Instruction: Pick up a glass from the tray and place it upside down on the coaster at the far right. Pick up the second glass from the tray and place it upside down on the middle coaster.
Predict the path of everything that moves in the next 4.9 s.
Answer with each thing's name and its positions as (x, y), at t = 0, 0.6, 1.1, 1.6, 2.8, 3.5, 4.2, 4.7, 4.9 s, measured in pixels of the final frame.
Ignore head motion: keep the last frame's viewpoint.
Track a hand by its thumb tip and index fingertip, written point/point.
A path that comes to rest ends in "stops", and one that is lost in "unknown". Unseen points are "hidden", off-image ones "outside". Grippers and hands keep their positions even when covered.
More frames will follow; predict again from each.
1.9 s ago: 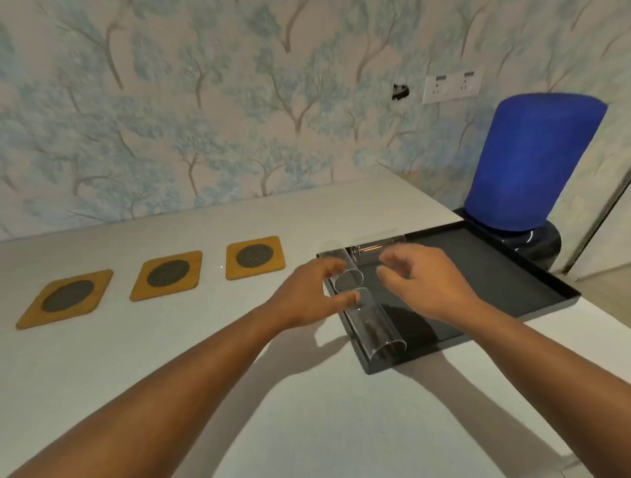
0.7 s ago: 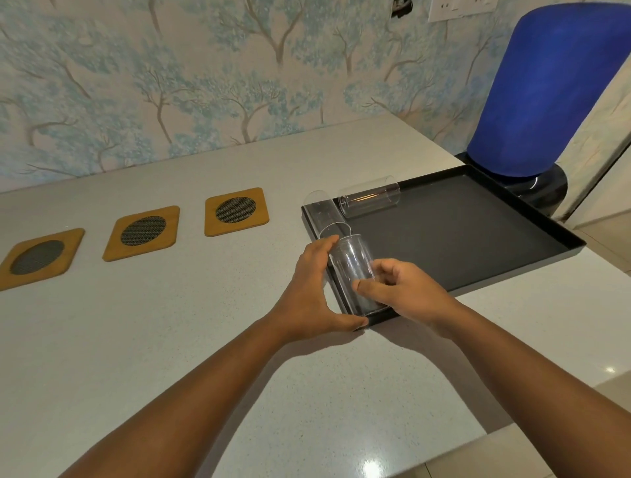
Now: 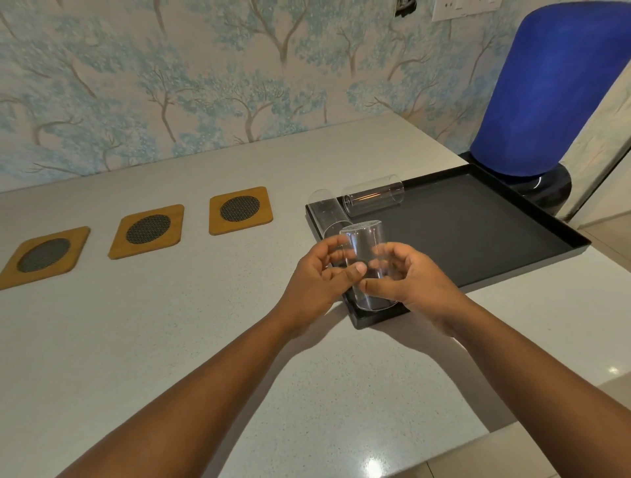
clear drinking glass: (368, 266) (279, 229) (237, 193) (235, 184) stops
clear drinking glass: (329, 214) (329, 214) (329, 214) (329, 214) (329, 214) (329, 214) (329, 218) (310, 198) (272, 200)
left hand: (359, 265)/(348, 237) (241, 264)/(235, 247) (216, 238)/(217, 227) (213, 227)/(218, 229) (214, 227)/(216, 224) (308, 234)/(300, 224) (323, 242)/(320, 243) (300, 230)/(305, 228) (251, 233)/(256, 230)
right hand: (362, 285)/(368, 252) (261, 249)/(279, 216) (219, 213)/(245, 183) (221, 200)/(243, 171) (219, 195)/(255, 156) (329, 206)/(354, 206) (320, 216)/(342, 223) (307, 204)/(312, 209) (267, 213)/(272, 216)

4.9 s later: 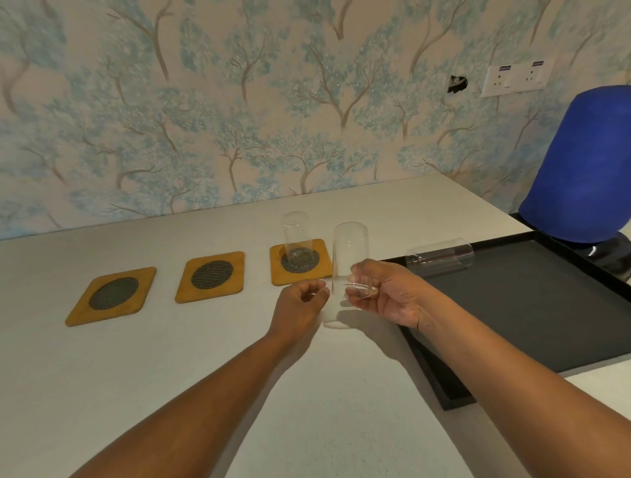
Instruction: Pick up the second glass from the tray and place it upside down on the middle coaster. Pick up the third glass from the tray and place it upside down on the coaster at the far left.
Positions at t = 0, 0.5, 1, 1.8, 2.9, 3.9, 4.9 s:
clear drinking glass: (351, 260) (251, 262) (218, 249) (211, 253) (208, 254) (204, 251) (204, 251)
left hand: (325, 290)/(328, 287) (191, 321)/(186, 306) (182, 296)/(185, 290) (184, 295)/(185, 288) (185, 296)/(186, 289) (223, 303)/(219, 306) (394, 290)/(378, 270)
right hand: (348, 273)/(349, 275) (233, 278)/(248, 268) (202, 270)/(222, 246) (198, 272)/(220, 245) (194, 274)/(222, 244) (272, 263)/(273, 256) (450, 269)/(421, 238)

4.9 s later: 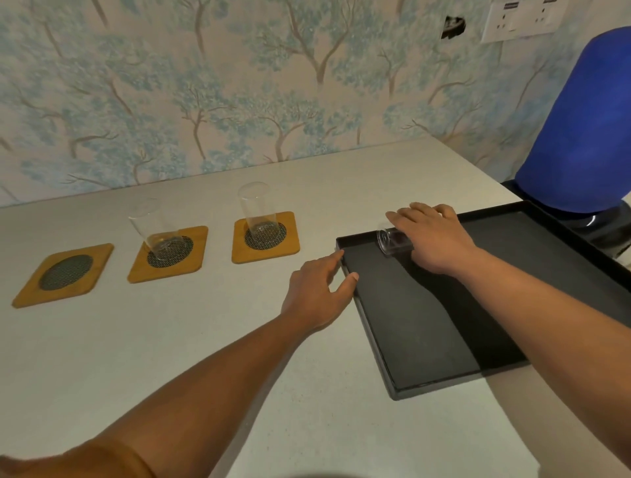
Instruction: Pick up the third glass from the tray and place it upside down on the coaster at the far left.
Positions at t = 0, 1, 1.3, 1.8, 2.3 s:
clear drinking glass: (406, 238) (241, 238) (123, 259) (63, 252) (54, 251)
left hand: (354, 270)/(342, 247) (186, 293)/(187, 284) (62, 314)/(60, 301) (26, 300)/(31, 286) (27, 298)/(33, 285)
right hand: (422, 246)/(392, 211) (226, 275)/(226, 220) (103, 286)/(106, 240) (27, 269)/(68, 233) (26, 268)/(55, 235)

